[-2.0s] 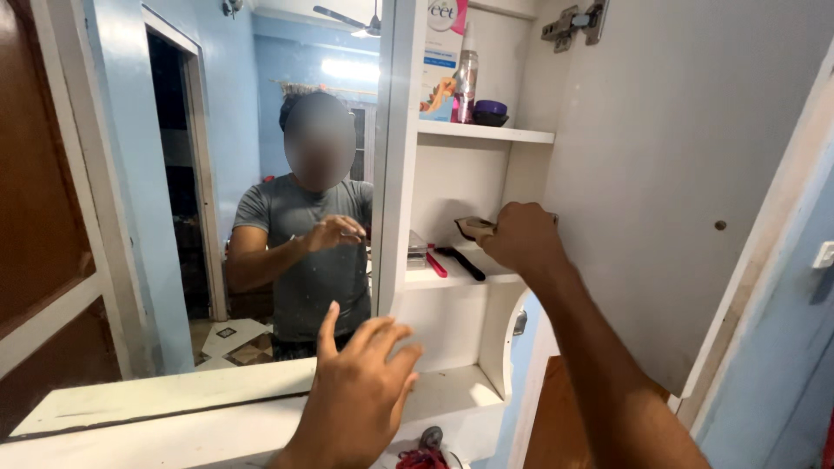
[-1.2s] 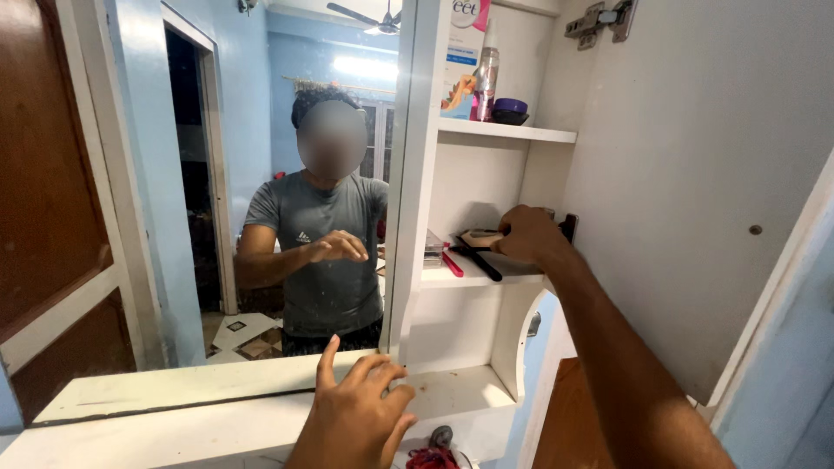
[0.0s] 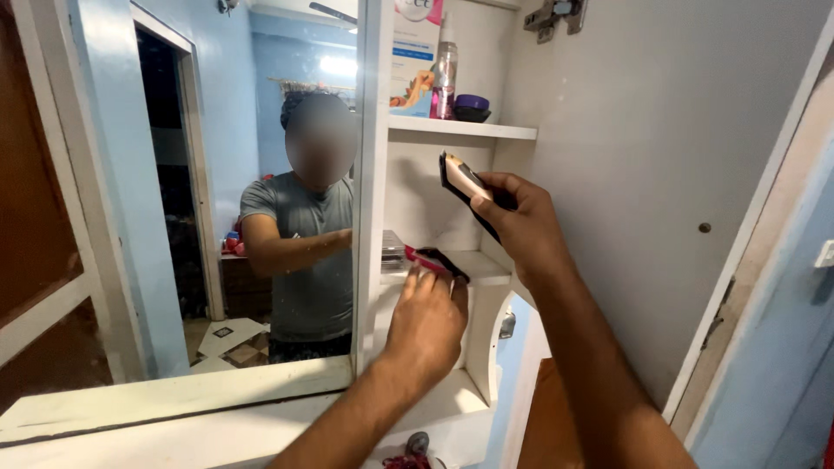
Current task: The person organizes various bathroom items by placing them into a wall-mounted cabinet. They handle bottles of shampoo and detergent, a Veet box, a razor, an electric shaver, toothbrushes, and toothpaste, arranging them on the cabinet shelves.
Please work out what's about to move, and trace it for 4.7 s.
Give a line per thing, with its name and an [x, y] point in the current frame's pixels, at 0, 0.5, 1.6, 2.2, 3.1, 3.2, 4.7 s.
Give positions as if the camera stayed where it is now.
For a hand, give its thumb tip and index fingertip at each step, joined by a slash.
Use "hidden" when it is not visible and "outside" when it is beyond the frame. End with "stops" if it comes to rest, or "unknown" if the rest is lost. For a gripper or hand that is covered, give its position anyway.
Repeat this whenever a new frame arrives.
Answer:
gold and black electric shaver: [477, 194] [493, 192] [486, 204] [466, 216] [451, 246] [450, 249] [451, 257]
red razor: [427, 262] [446, 270] [457, 248] [459, 252] hidden hidden hidden
black razor: [450, 266] [459, 270] [465, 241] [461, 246] hidden hidden hidden
left hand: [441, 318]/[451, 275] [436, 265]/[440, 267] [442, 242]/[439, 244] [427, 248]/[426, 251] [400, 381]/[377, 372] [394, 391]/[370, 382] outside/[375, 465]
right hand: [475, 199]/[475, 180] [491, 201]/[493, 179] [486, 216]/[491, 195] [466, 225]/[468, 204] [456, 253]/[446, 236] [455, 253]/[445, 238] [460, 324]/[447, 292]

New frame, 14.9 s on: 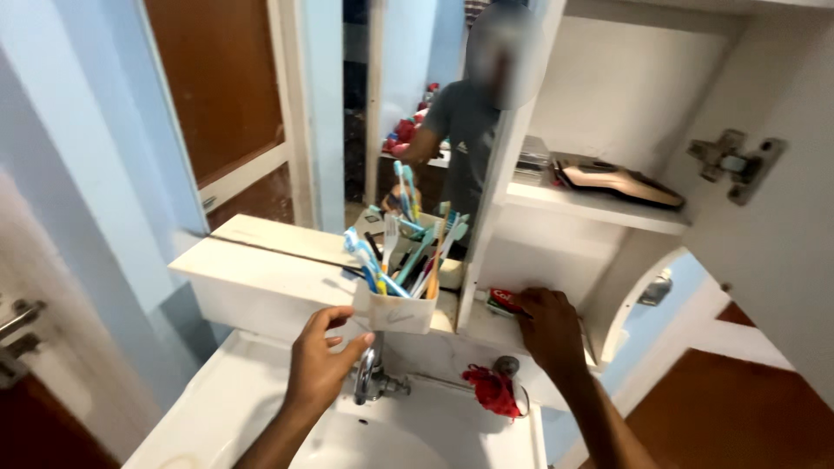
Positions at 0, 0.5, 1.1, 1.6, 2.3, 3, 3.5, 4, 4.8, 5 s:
white holder with toothbrushes: [395, 306] [403, 316] [393, 309] [371, 305] stops
Colgate toothpaste tube: [513, 304] [526, 312] [515, 311] [525, 294] [540, 241] outside outside outside outside hidden
left hand: [369, 337]/[350, 308] [398, 328]/[374, 276] [385, 314]/[361, 264] [472, 289]/[459, 244] [538, 210]/[532, 210] [523, 264]/[521, 244] unknown
right hand: [518, 315]/[513, 300] [465, 319]/[469, 314] [522, 340]/[526, 309] [524, 319]/[529, 280] [537, 305]/[553, 218] outside [702, 3]/outside outside [419, 278]/[423, 274] [412, 276]/[415, 271]

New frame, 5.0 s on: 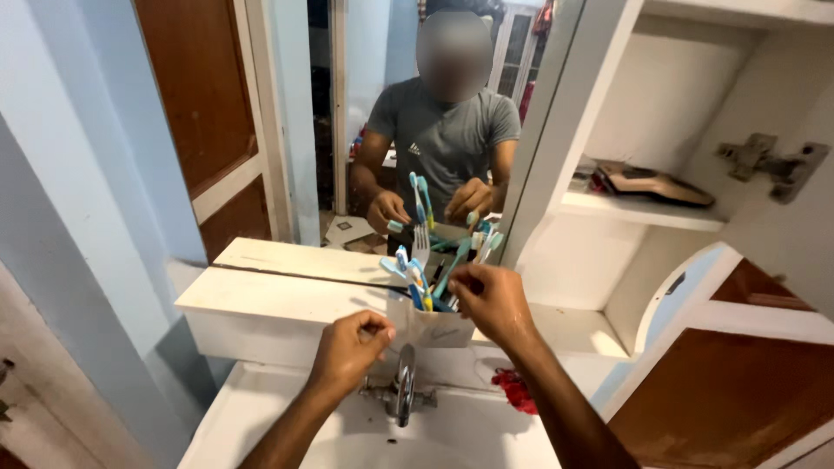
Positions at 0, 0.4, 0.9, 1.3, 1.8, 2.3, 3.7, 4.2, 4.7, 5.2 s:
white holder with toothbrushes: [437, 323] [437, 323] [446, 321] [443, 348] outside outside hidden hidden hidden hidden
white plastic fork: [421, 253] [420, 251] [512, 242] [547, 335] outside outside hidden hidden hidden hidden
black pens: hidden hidden [444, 283] [413, 299] [492, 420] outside hidden hidden hidden hidden
left hand: [394, 332]/[390, 331] [420, 333]/[401, 314] [454, 345]/[424, 286] [446, 381]/[418, 310] outside/[500, 423] outside unknown
right hand: [449, 282]/[450, 277] [416, 263]/[435, 244] [527, 236]/[533, 232] [523, 336]/[519, 332] outside/[544, 468] outside unknown

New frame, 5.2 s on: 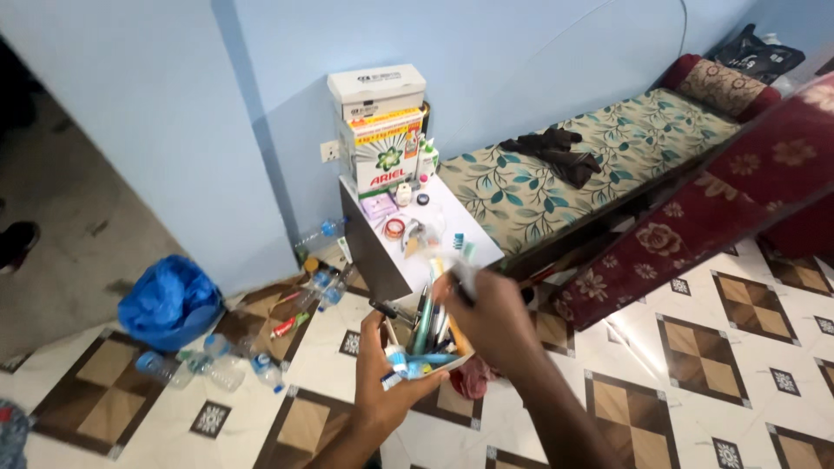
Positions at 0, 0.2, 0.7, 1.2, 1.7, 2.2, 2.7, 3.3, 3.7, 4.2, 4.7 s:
white holder with toothbrushes: [425, 341] [416, 304] [428, 215] [434, 172] [427, 179] [424, 175] [425, 176] [420, 182] [424, 182] stops
white plastic fork: [461, 278] [427, 252] [435, 184] [422, 155] [412, 173] [436, 150] [463, 123] [472, 218] [459, 220] [449, 193] hidden
black pens: [459, 289] [428, 261] [437, 177] [427, 138] [421, 157] [440, 126] [457, 102] [465, 202] [458, 213] [452, 172] hidden
left hand: [444, 373]/[399, 311] [439, 331]/[401, 272] [444, 230]/[416, 188] [452, 185]/[425, 148] [445, 194]/[416, 164] [436, 189]/[404, 160] [437, 191]/[409, 163] [429, 202]/[396, 166] [433, 203]/[399, 169] [436, 201]/[403, 165] [437, 199]/[410, 164]
right hand: [444, 290]/[451, 292] [414, 280]/[434, 279] [424, 209]/[431, 203] [423, 177]/[421, 173] [410, 187]/[415, 186] [421, 164]/[415, 163] [449, 131]/[442, 133] [459, 212]/[460, 216] [460, 228]/[458, 228] [455, 170]/[457, 172] [429, 166]/[430, 169]

